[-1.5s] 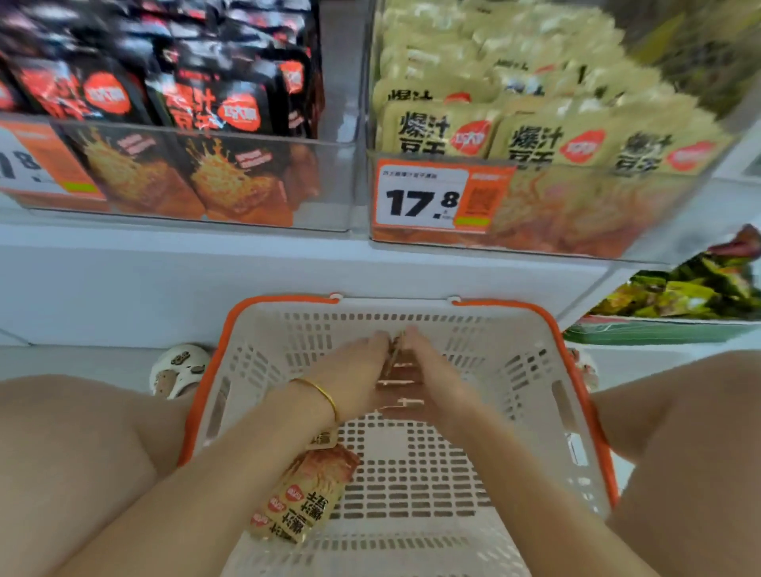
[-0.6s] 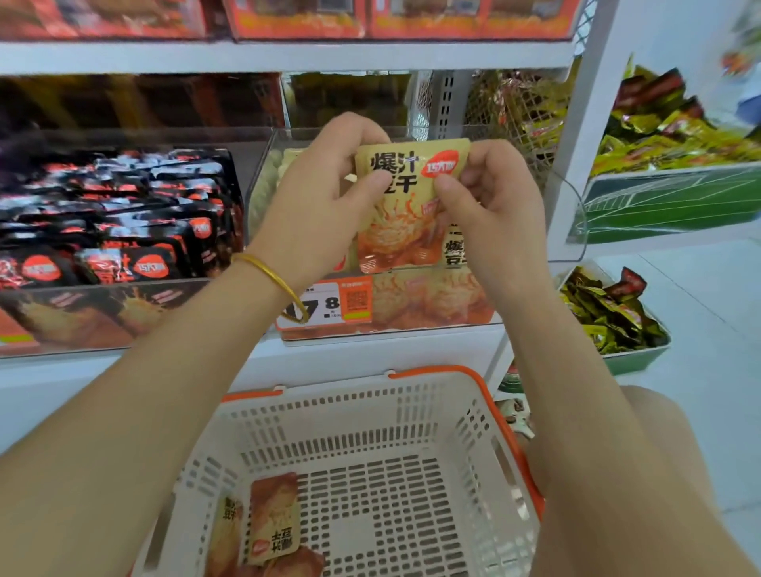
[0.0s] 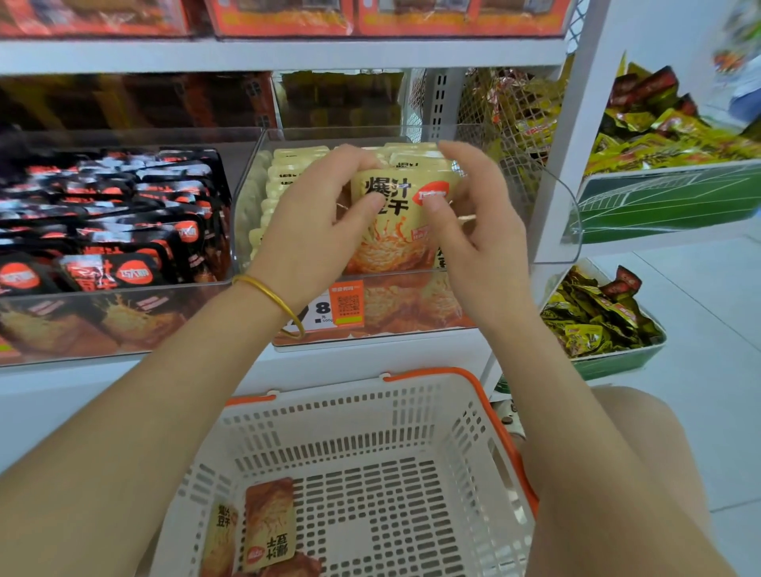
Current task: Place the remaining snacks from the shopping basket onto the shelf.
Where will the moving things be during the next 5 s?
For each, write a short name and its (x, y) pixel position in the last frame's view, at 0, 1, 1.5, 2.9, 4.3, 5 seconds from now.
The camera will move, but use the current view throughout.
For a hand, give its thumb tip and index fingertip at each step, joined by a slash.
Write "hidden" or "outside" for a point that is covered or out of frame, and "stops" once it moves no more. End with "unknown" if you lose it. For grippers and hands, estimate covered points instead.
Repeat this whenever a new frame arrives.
yellow dried tofu snack packet: (398, 220) (392, 285) (386, 292) stops
yellow dried tofu snack packet: outside outside outside (305, 447) (301, 270) (297, 277)
left hand: (379, 190)/(384, 166) (366, 263)/(354, 248) (266, 468)/(272, 458) (290, 417)/(281, 420) (281, 232)/(279, 221) (247, 370)/(256, 353)
right hand: (429, 194)/(429, 157) (397, 250)/(403, 247) (313, 462)/(302, 456) (321, 430)/(313, 408) (309, 239)/(324, 238) (295, 334)/(294, 338)

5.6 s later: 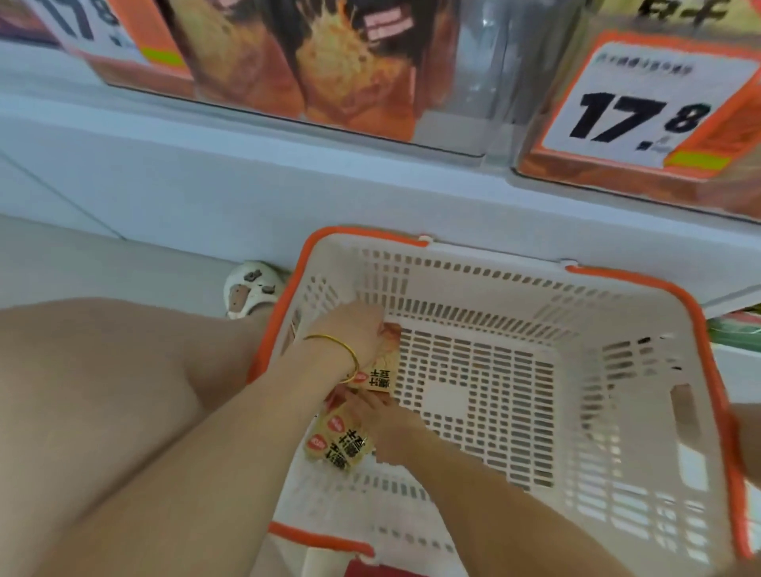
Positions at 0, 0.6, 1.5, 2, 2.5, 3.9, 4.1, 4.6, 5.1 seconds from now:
yellow dried tofu snack packet: (357, 433) (383, 451) hidden hidden hidden outside stops
yellow dried tofu snack packet: (380, 359) (380, 359) (380, 359) (380, 359) (380, 359) (380, 359) (380, 359) (394, 350) (522, 432)
left hand: (377, 326)/(377, 326) (369, 338)/(369, 339) unknown
right hand: (381, 443)/(349, 388) (397, 451)/(393, 420) unknown

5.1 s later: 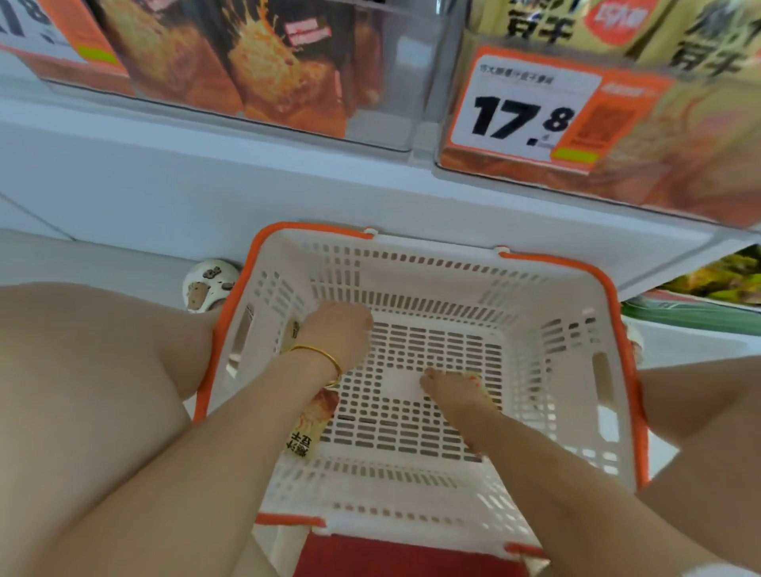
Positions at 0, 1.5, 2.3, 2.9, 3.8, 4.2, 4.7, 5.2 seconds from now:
yellow dried tofu snack packet: (476, 410) (719, 204) outside outside stops
yellow dried tofu snack packet: (310, 424) (310, 424) hidden hidden (303, 423) (375, 452) (388, 458) (380, 472)
left hand: (361, 327)/(369, 318) (695, 170)/(681, 163) outside (733, 172)/outside (324, 315)/(331, 318) (336, 324)/(343, 326) (359, 347)/(359, 354) (372, 358)/(370, 362)
right hand: (447, 400)/(428, 374) (684, 228)/(698, 179) outside outside (320, 424)/(293, 392) (375, 433)/(358, 409) (383, 475)/(396, 429) (371, 480)/(396, 458)

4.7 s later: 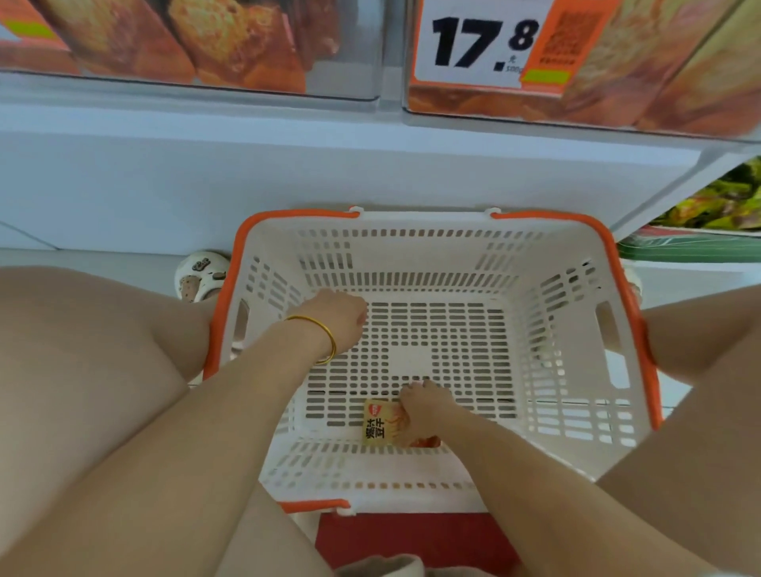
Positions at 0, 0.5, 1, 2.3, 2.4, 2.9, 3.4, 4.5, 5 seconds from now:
yellow dried tofu snack packet: (400, 424) (394, 438) (568, 247) outside outside outside outside stops
yellow dried tofu snack packet: (314, 343) (314, 343) (314, 343) (314, 343) (314, 343) (314, 343) (314, 343) (413, 261) hidden
left hand: (355, 317)/(356, 324) (369, 327)/(368, 331) (510, 196)/(482, 201) outside outside outside (340, 267)/(349, 266) (409, 241)/(396, 252) unknown
right hand: (396, 440)/(404, 395) (384, 444)/(407, 423) (541, 238)/(535, 226) outside outside outside (402, 300)/(394, 291) (369, 273)/(389, 273) unknown

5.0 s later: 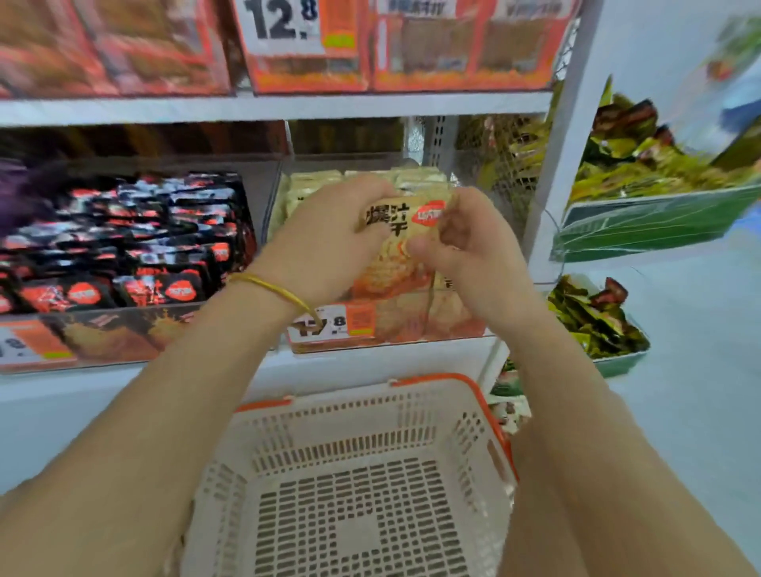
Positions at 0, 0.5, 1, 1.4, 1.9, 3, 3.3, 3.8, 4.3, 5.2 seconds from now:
yellow dried tofu snack packet: (398, 244) (414, 240) (407, 243) (408, 271) (404, 284) (402, 300) stops
left hand: (385, 215)/(403, 191) (396, 221)/(414, 196) (406, 230)/(393, 212) (411, 248)/(400, 232) (405, 265)/(392, 248) (400, 276)/(393, 265) (430, 223)/(421, 204) (417, 221)/(401, 200) (389, 215)/(360, 191) (383, 209)/(369, 183)
right hand: (406, 244)/(425, 220) (414, 244)/(428, 222) (423, 221)/(423, 210) (417, 253)/(422, 242) (412, 256)/(413, 246) (406, 282)/(407, 272) (472, 200)/(488, 210) (459, 180)/(462, 212) (441, 195)/(452, 212) (429, 194)/(418, 192)

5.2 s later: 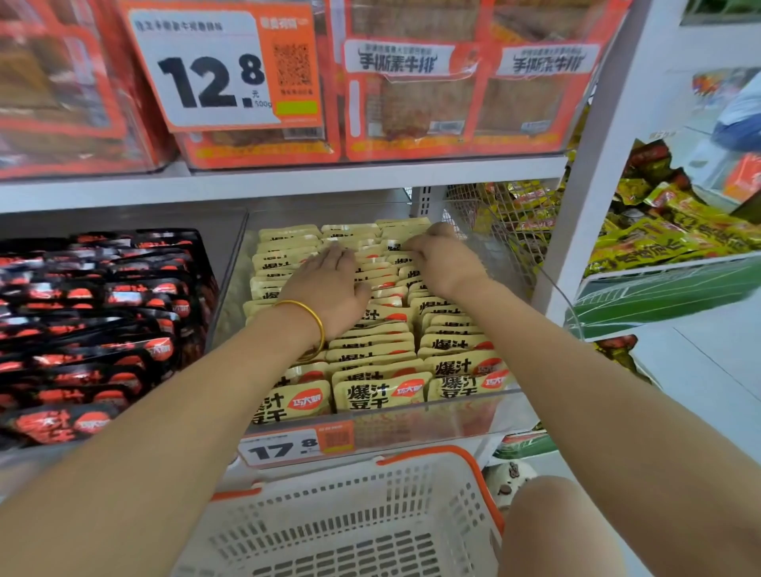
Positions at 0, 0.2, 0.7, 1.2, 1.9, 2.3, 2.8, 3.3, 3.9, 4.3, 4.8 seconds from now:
left hand: (365, 278)/(350, 243) (365, 280)/(347, 248) (376, 277)/(369, 241) (326, 257)/(309, 237) (374, 282)/(365, 246) (370, 284)/(355, 260) (378, 259)/(366, 236) (375, 259)/(359, 237) (405, 290)/(394, 258) (411, 311)/(393, 276) (405, 321)/(382, 285)
right hand: (419, 254)/(407, 248) (435, 252)/(432, 264) (429, 245)/(432, 253) (427, 243)/(421, 219) (429, 264)/(397, 240) (425, 265)/(397, 243) (423, 261)/(411, 248) (437, 264)/(435, 236) (445, 254)/(445, 284) (458, 279)/(458, 309) (460, 260)/(436, 305)

